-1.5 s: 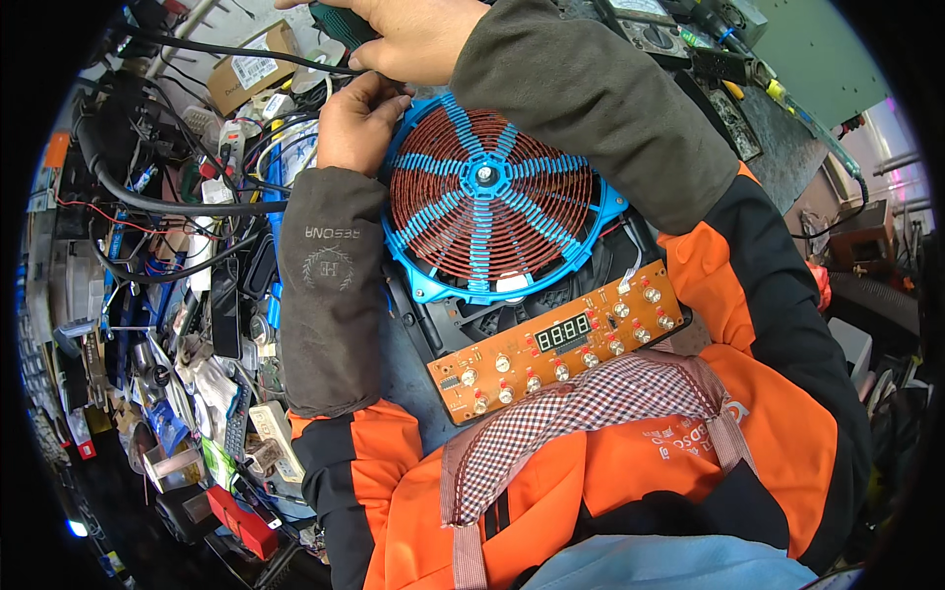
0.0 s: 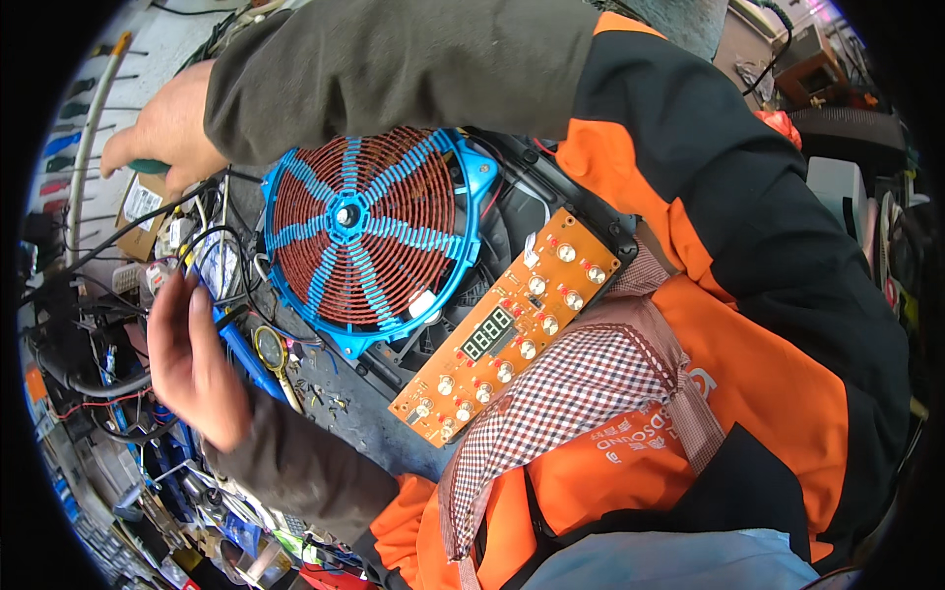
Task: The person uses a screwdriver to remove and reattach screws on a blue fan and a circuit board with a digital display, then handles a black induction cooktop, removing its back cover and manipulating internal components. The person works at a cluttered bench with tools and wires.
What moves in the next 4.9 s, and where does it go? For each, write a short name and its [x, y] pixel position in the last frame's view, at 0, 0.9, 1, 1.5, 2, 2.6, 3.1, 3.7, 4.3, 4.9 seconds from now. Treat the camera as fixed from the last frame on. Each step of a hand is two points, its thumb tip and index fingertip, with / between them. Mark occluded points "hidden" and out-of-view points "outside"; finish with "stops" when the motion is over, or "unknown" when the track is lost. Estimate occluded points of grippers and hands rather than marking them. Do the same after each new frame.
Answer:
green-handled screwdriver: [160, 167] [122, 202] [127, 185] [163, 154] [174, 171] [178, 162] [181, 155] [376, 85] [562, 82] [545, 77]
left hand: [197, 290]/[178, 264] [390, 484]/[381, 480] [395, 486]/[384, 481] [402, 479]/[395, 473] [403, 477]/[395, 469] [407, 471]/[398, 465] [412, 465]/[402, 462] [408, 468]/[397, 463] [391, 462]/[382, 455] [570, 394]/[583, 380]
right hand: [171, 176]/[122, 171] [145, 210]/[90, 197] [153, 204]/[95, 190] [164, 190]/[114, 171] [153, 205]/[103, 181] [174, 190]/[112, 180] [180, 172]/[123, 164] [209, 55]/[140, 31] [564, 136]/[561, 106] [703, 215]/[702, 205]

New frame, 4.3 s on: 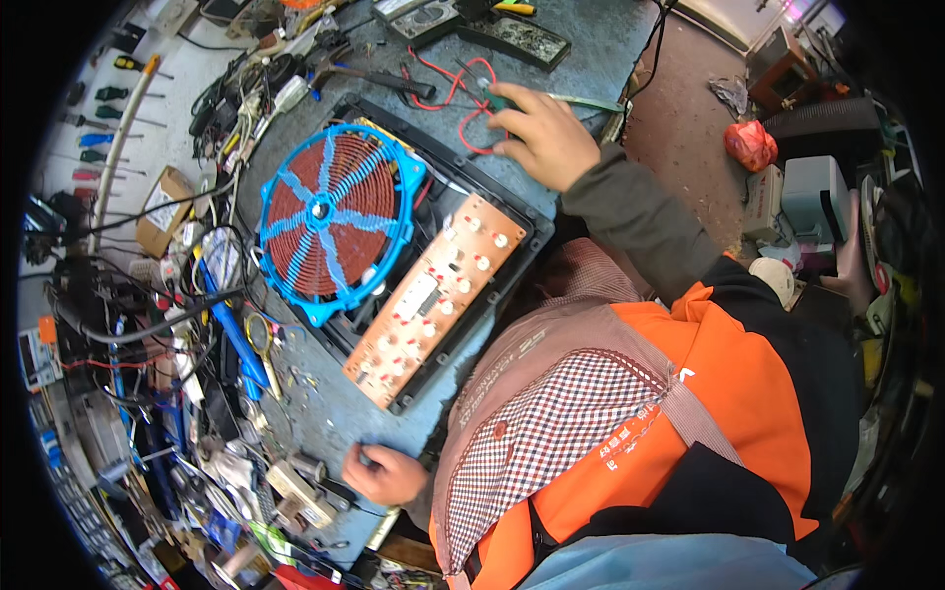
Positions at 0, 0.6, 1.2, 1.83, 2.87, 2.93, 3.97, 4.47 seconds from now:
green-handled screwdriver: [495, 100] [475, 97] stops
left hand: [363, 452]/[355, 445] [522, 374]/[531, 357] [513, 344]/[517, 336] [468, 363]/[473, 361] [337, 397]/[332, 392] [337, 399]/[334, 395] [304, 354]/[295, 347] [306, 371]/[303, 370]
right hand: [501, 145]/[495, 120] [650, 206]/[648, 196] [728, 210]/[729, 199] [759, 380]/[768, 367] [744, 386]/[752, 389] [744, 385]/[752, 387] [558, 132]/[547, 122] [498, 94]/[496, 63]

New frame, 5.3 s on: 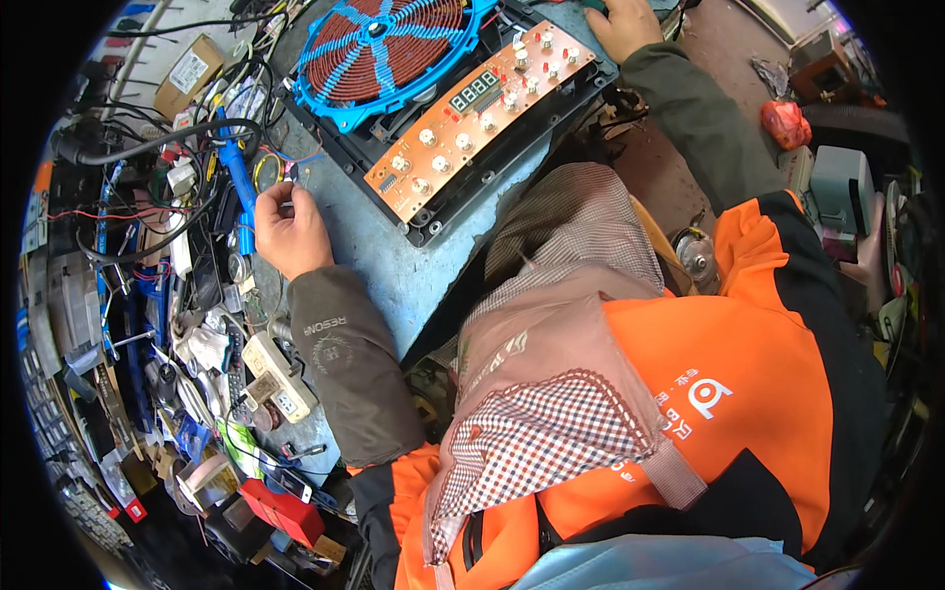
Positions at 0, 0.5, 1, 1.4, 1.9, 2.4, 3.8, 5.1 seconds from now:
green-handled screwdriver: [594, 6] outside outside [490, 4] [369, 54] [294, 103] [332, 173] [292, 142]
left hand: [295, 186]/[291, 186] [299, 212]/[293, 204] [313, 185]/[294, 165] [387, 144]/[381, 108] [361, 163]/[347, 130] [366, 167]/[356, 147] [337, 209]/[327, 203] [237, 264]/[232, 260]
right hand: [597, 12]/outside [600, 3]/outside outside unknown

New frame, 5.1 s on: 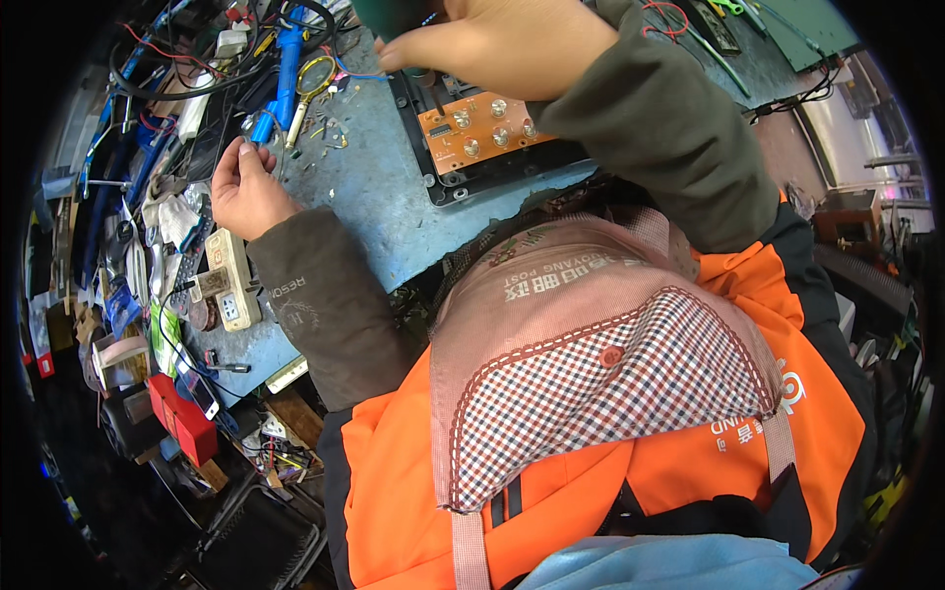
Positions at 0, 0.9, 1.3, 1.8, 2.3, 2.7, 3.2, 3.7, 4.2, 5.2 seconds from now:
green-handled screwdriver: [405, 32] outside [638, 8] [713, 36] [738, 47] [754, 54] [765, 58] [731, 43] [712, 40] [743, 64]
left hand: [244, 145]/[241, 139] [264, 126]/[259, 123] [508, 73]/[514, 32] [573, 80]/[585, 47] [600, 80]/[612, 46] [611, 79]/[627, 49] [659, 101]/[651, 91] [652, 106]/[645, 93] [638, 87]/[651, 56] [329, 123]/[323, 117]
right hand: [397, 46]/outside [435, 7]/outside unknown

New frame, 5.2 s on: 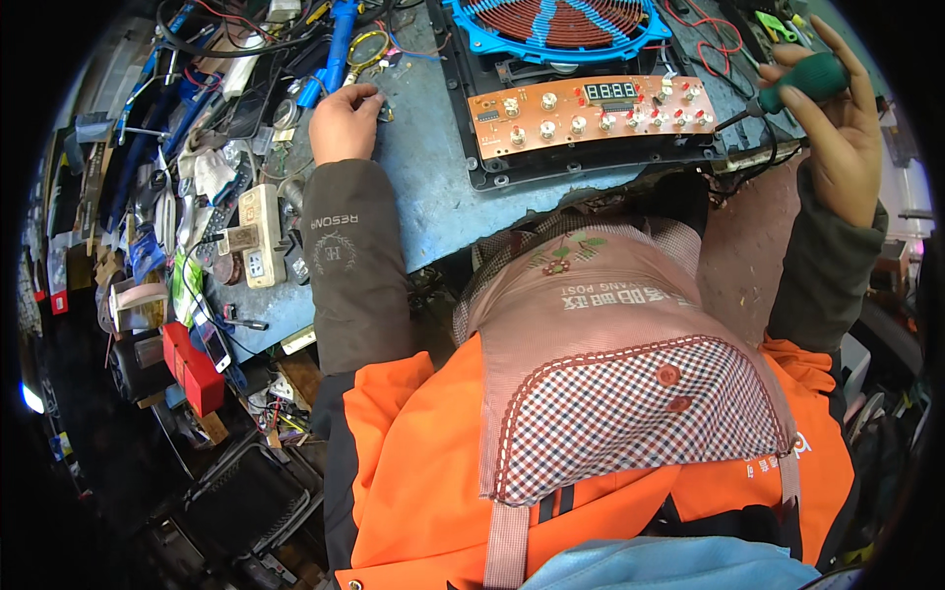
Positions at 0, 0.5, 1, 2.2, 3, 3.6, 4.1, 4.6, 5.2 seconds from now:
green-handled screwdriver: [790, 88] [764, 100] [762, 103] [770, 110] [750, 119] [721, 76] [705, 65] [730, 72] [756, 95]
left hand: [375, 98]/[370, 93] [341, 90]/[338, 91] [320, 93]/[315, 91] [595, 155]/[599, 130] [640, 184]/[656, 151] [612, 185]/[627, 169] [577, 202]/[596, 191] [557, 210]/[565, 193] [577, 229]/[576, 208]
right hand: [797, 87]/[806, 22] [774, 82]/[807, 11] [780, 74]/[813, 8] unknown

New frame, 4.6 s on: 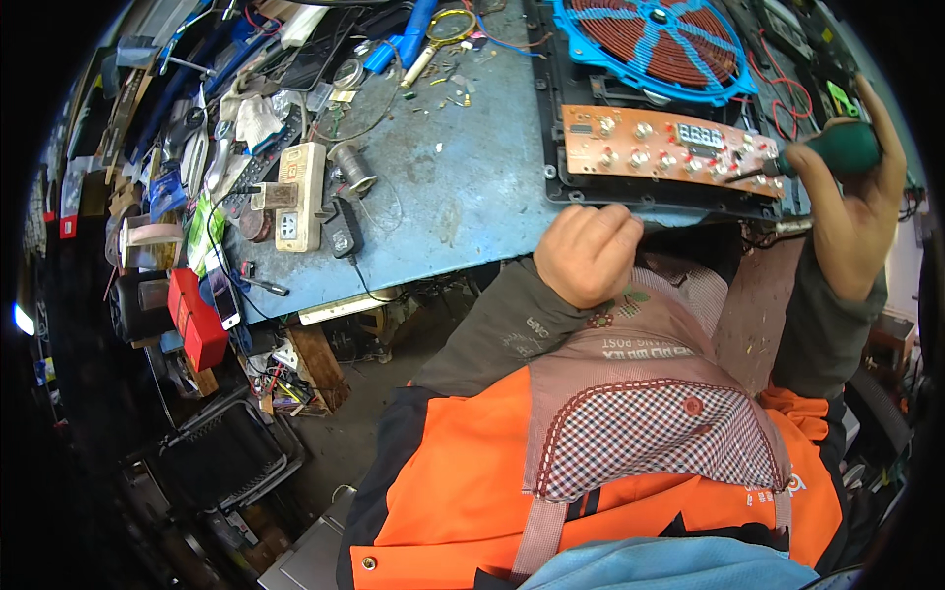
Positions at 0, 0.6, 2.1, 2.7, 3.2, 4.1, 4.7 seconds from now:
green-handled screwdriver: [820, 156] [828, 174] [830, 175] [890, 196] [808, 155] [802, 148] [802, 148]
yellow-rimmed magnifying glass: [443, 34] [443, 34] [440, 31] [424, 30] [408, 12] [519, 27] hidden
left hand: [621, 235]/[635, 222] [635, 257]/[639, 237] [416, 46]/[404, 41] [387, 48]/[379, 44] [396, 43]/[380, 44] [518, 215]/[535, 225] [460, 172]/[463, 158]
right hand: [811, 141]/[858, 81] [824, 186]/[879, 127] [808, 177]/[865, 111] unknown

